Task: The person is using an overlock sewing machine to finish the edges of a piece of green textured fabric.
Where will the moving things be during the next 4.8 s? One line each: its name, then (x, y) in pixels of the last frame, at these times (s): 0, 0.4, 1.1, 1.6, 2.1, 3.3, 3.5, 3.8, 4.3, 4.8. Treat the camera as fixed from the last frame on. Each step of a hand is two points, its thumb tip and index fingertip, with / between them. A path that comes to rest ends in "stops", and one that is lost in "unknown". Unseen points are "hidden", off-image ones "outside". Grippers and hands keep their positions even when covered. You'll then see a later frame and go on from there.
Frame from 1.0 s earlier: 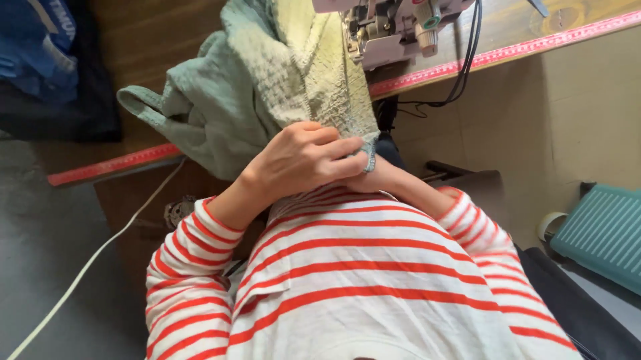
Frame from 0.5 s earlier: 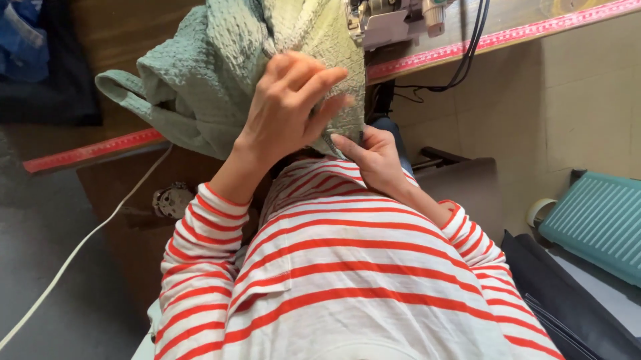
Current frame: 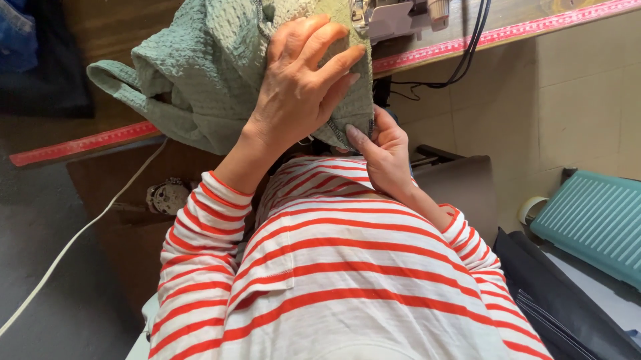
green textured fabric: (235, 72) (232, 71) (228, 67) (226, 64) (218, 61) (210, 56) (210, 56) (209, 54) (216, 50) (210, 49)
left hand: (354, 69)/(361, 49) (352, 66)/(358, 43) (360, 69)/(346, 37) (358, 75)/(339, 22) (352, 69)/(340, 9) (355, 72)/outside (357, 75)/outside (351, 57)/outside (351, 67)/(344, 42) (345, 60)/(348, 45)
right hand: (350, 128)/(352, 106) (357, 120)/(353, 133) (358, 111)/(356, 121) (357, 107)/(356, 114) (354, 104)/(366, 90) (385, 63)/(383, 66) (386, 58)/(385, 60) (383, 50)/(381, 52) (386, 41)/(383, 47) (388, 34)/(384, 39)

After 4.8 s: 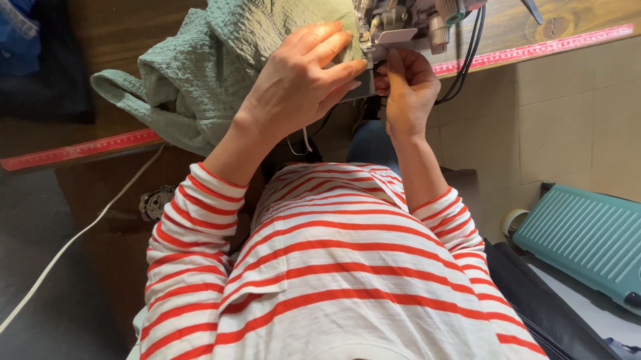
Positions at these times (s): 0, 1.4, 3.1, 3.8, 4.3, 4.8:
green textured fabric: (230, 62) (202, 68) (204, 69) (195, 62) (195, 53) (199, 47)
yellow thread snips: hidden outside (406, 141) (356, 76) (341, 44) (345, 42)
left hand: (358, 78)/(362, 64) (335, 1)/(319, 4) outside outside/(303, 1) (301, 4)/(297, 13) (302, 11)/(300, 14)
right hand: (394, 54)/(389, 59) (524, 1)/outside (412, 163)/(408, 133) (364, 52)/(335, 68) (352, 10)/(325, 42) (350, 16)/(326, 38)

